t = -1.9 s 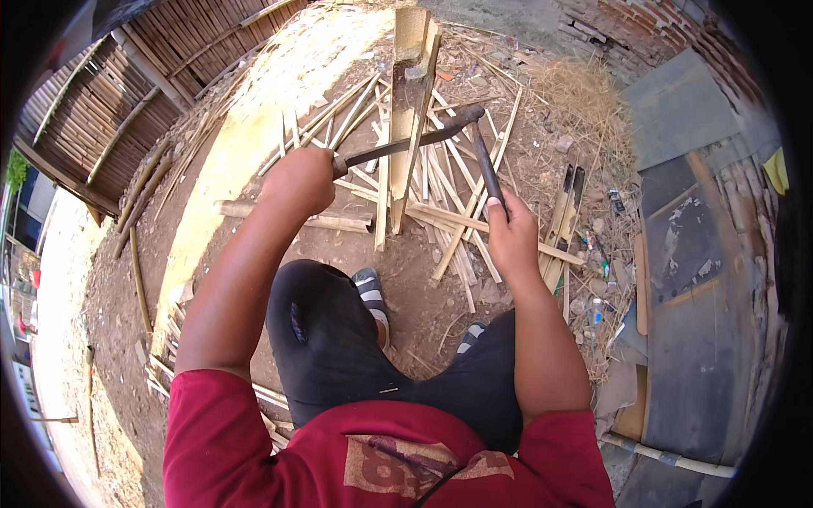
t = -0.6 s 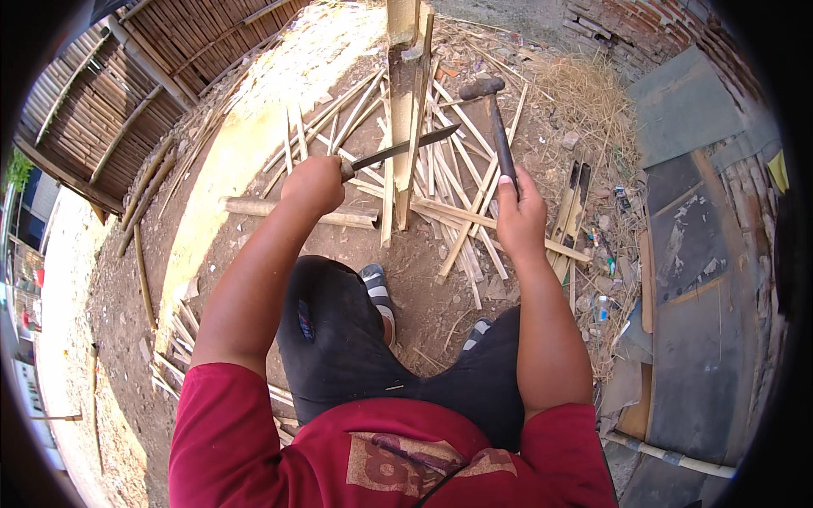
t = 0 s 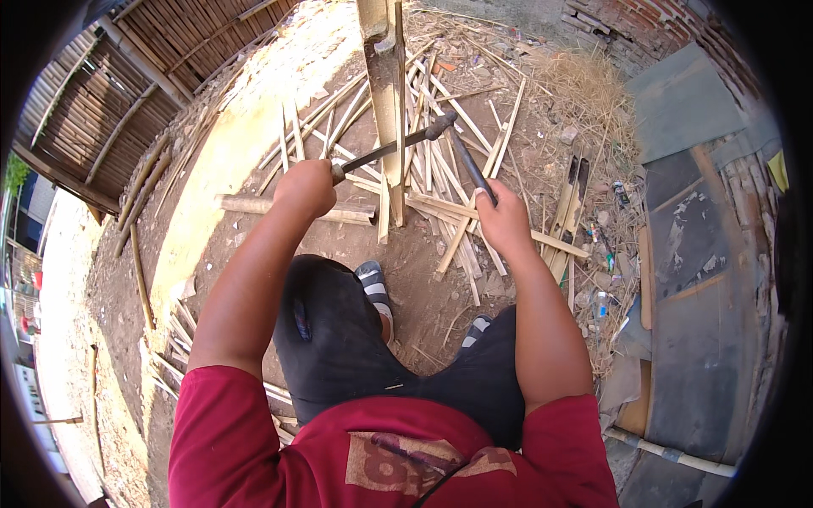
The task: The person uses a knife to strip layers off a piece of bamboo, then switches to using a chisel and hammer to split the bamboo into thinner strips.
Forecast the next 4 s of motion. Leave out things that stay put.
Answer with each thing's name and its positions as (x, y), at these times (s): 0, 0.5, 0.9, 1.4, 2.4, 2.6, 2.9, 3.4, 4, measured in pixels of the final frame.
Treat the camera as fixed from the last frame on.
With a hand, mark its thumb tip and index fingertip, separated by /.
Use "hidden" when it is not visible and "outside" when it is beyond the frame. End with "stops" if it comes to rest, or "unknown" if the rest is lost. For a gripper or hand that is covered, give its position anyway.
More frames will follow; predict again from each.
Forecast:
machete with wooden handle: (385, 150) (388, 157) (384, 158) (391, 158) (391, 163) (387, 164) stops
hammer with dark handle: (465, 157) (479, 143) (466, 147) (483, 122) (460, 168) (476, 130) (462, 147) (483, 136) (459, 174)
long split bamboo piece: (390, 102) (402, 106) (400, 105) (410, 98) (402, 100) (400, 103) (397, 104) (404, 102) (394, 101)
left hand: (328, 182)/(324, 180) (334, 186)/(331, 183) (331, 183)/(329, 182) (341, 184)/(336, 184) (334, 188)/(336, 184) (333, 192)/(333, 188) (333, 191)/(334, 186) (337, 193)/(335, 191) (344, 196)/(335, 189)
right hand: (480, 190)/(483, 183) (488, 180)/(492, 172) (478, 182)/(484, 174) (492, 167)/(490, 164) (471, 192)/(474, 194) (478, 174)/(479, 167) (476, 180)/(478, 175) (483, 175)/(486, 170) (469, 200)/(476, 199)

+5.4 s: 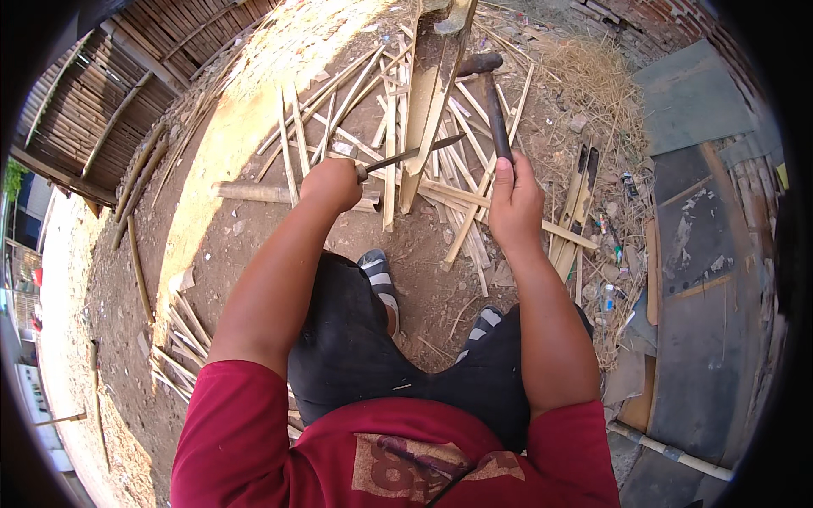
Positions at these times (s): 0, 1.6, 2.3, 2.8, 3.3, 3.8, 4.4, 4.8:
hammer with dark handle: (497, 117) (485, 124) (473, 160) (481, 115) (485, 111) (484, 124) (459, 158) (461, 173)
long split bamboo piece: (427, 89) (411, 84) (408, 85) (418, 87) (413, 83) (411, 81) (402, 77) (405, 76)
right hand: (497, 163)/(499, 158) (491, 166)/(495, 166) (489, 177)/(495, 178) (491, 156)/(491, 160) (487, 154)/(486, 159) (483, 165)/(484, 170) (472, 178)/(476, 185) (469, 188)/(474, 196)

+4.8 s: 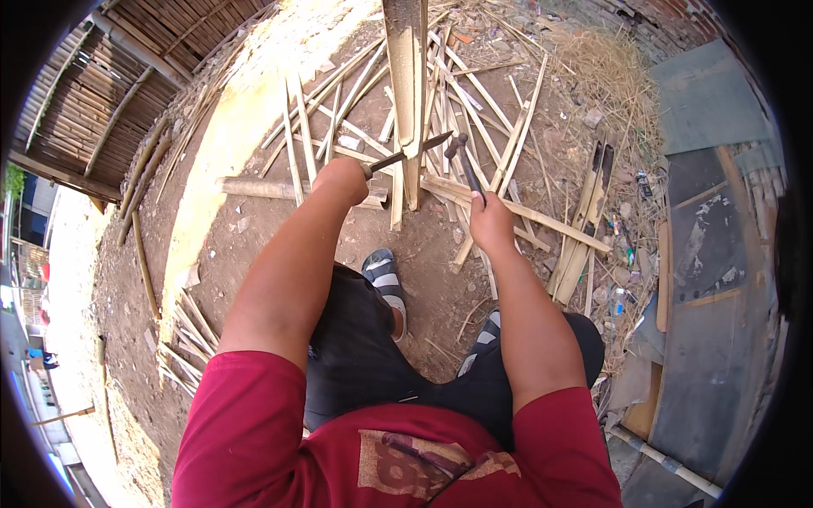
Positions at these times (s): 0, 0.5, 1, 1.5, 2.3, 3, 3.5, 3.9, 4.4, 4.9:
machete with wooden handle: (403, 154) (411, 164) (401, 162) (394, 165) (397, 164) (401, 162) (400, 166) (396, 171) stops
hammer with dark handle: (469, 171) (458, 162) (471, 142) (467, 129) (456, 156) (481, 115) (468, 123) (476, 112) (469, 116) (466, 130)
long split bamboo piece: (409, 67) (442, 75) (411, 71) (391, 72) (390, 69) (409, 77) (409, 79) (401, 82) (401, 81) (411, 85)
right hand: (478, 188)/(483, 196) (470, 177)/(475, 182) (479, 173)/(481, 178) (475, 163)/(478, 167) (467, 180)/(472, 186) (477, 152)/(480, 158) (467, 158)/(471, 166) (475, 146)/(477, 152) (464, 153)/(468, 159) (462, 162)/(466, 168)

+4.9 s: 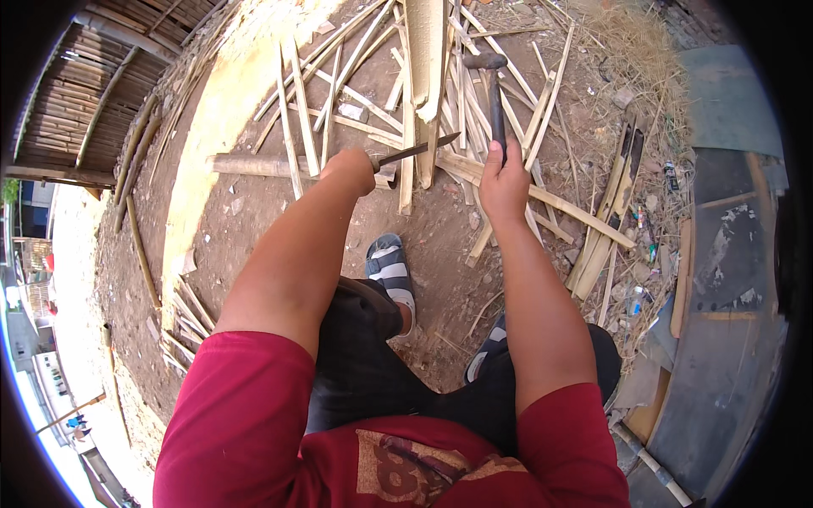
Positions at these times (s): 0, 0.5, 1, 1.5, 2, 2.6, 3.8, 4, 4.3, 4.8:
machete with wooden handle: (412, 150) (406, 158) (401, 170) (398, 170) (399, 172) (388, 169) (393, 170) (399, 181) (403, 184) (397, 187)
hammer with dark handle: (495, 107) (461, 153) (461, 169) (461, 158) (467, 142) (463, 149) (498, 169) (516, 193) (464, 191) (443, 192)
long split bamboo piece: (427, 48) (419, 46) (389, 59) (376, 71) (381, 78) (393, 85) (463, 94) (474, 96) (490, 99) (469, 99)
left hand: (358, 179)/(356, 175) (358, 186)/(356, 181) (355, 191)/(355, 185) (353, 194)/(349, 189) (348, 194)/(348, 190) (343, 181)/(343, 178) (363, 180)/(357, 170) (363, 187)/(366, 183) (366, 194)/(372, 189) (364, 206)/(368, 201)
right hand: (490, 147)/(493, 151) (475, 173)/(481, 177) (472, 180)/(478, 188) (469, 180)/(475, 189) (471, 173)/(475, 180) (470, 181)/(474, 190) (505, 194)/(506, 207) (527, 216)/(530, 230) (486, 224)/(491, 237) (444, 227)/(449, 233)

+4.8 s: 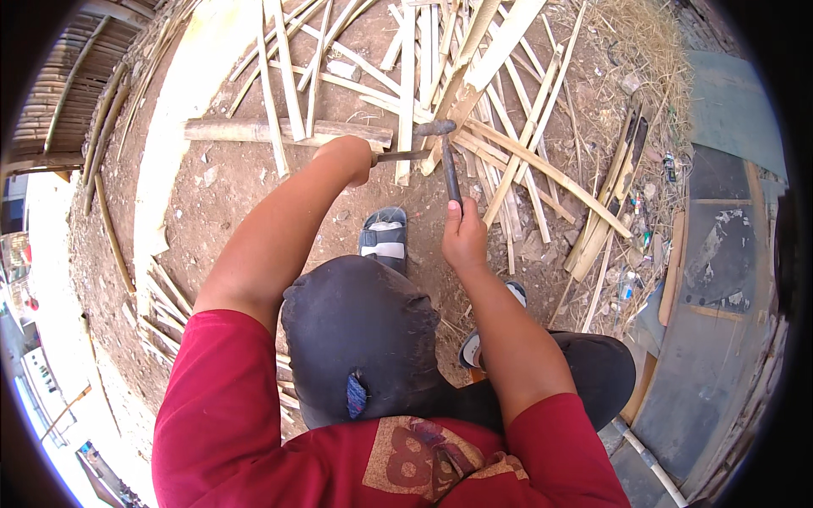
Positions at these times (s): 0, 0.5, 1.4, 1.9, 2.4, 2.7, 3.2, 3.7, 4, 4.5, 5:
machete with wooden handle: (395, 156) (395, 162) (391, 172) (386, 171) (387, 175) stops
hammer with dark handle: (448, 165) (438, 175) (486, 204) (468, 158) (462, 181) (459, 165) (477, 143) (458, 159) (458, 154) (457, 159) (508, 148)
long split bamboo piece: (483, 66) (492, 71) (466, 74) (455, 76) (452, 77) (455, 76) (454, 73) (449, 75) (446, 73) (438, 72) (454, 78)
left hand: (358, 176)/(361, 171) (352, 180)/(360, 177) (347, 197)/(350, 190) (343, 196)/(345, 189) (347, 201)/(348, 193) (349, 202)/(348, 195) (350, 202)/(348, 196) (350, 205)/(349, 197) (349, 206)/(350, 198) (352, 207)/(352, 200) (347, 205)/(344, 197)
right hand: (449, 204)/(453, 210) (451, 200)/(457, 205) (485, 227)/(488, 233) (464, 191)/(471, 199) (470, 202)/(477, 210) (467, 187)/(475, 195) (473, 174)/(479, 184) (467, 176)/(473, 186) (467, 175)/(475, 184) (467, 177)/(475, 184) (522, 172)/(524, 185)

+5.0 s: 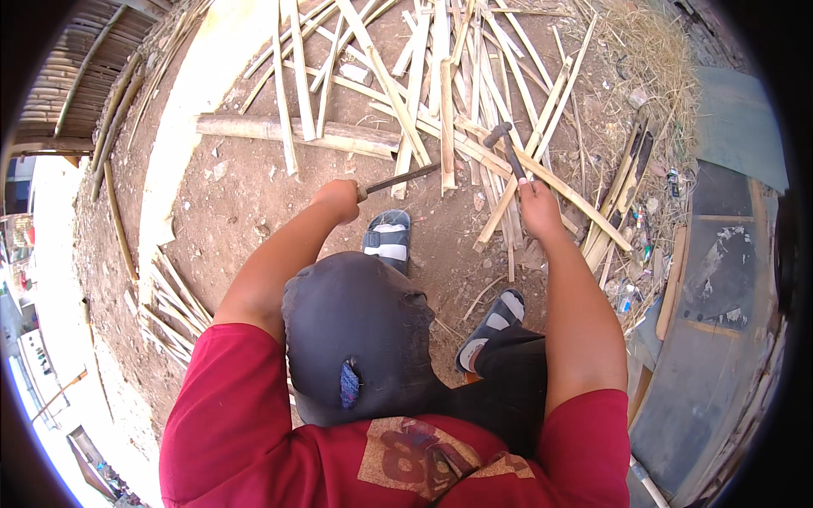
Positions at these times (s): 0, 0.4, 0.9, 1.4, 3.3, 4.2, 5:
machete with wooden handle: (396, 179) (345, 140) (297, 24) (642, 90) (716, 228) (699, 198) (682, 183)
hammer with dark handle: (511, 155) (663, 273) (564, 386) (525, 409) hidden hidden hidden
long split bamboo piece: (446, 95) (446, 95) (446, 95) (446, 95) (446, 95) (446, 95) (469, 87)
left hand: (352, 205)/(349, 197) (315, 195)/(300, 185) (305, 102)/(279, 121) (583, 188)/(549, 184) unknown
right hand: (524, 179)/(526, 192) (659, 301)/(649, 307) (552, 402)/(548, 403) (523, 422)/(529, 423) (677, 269)/(666, 273) (668, 259)/(655, 261) (650, 248)/(641, 249)

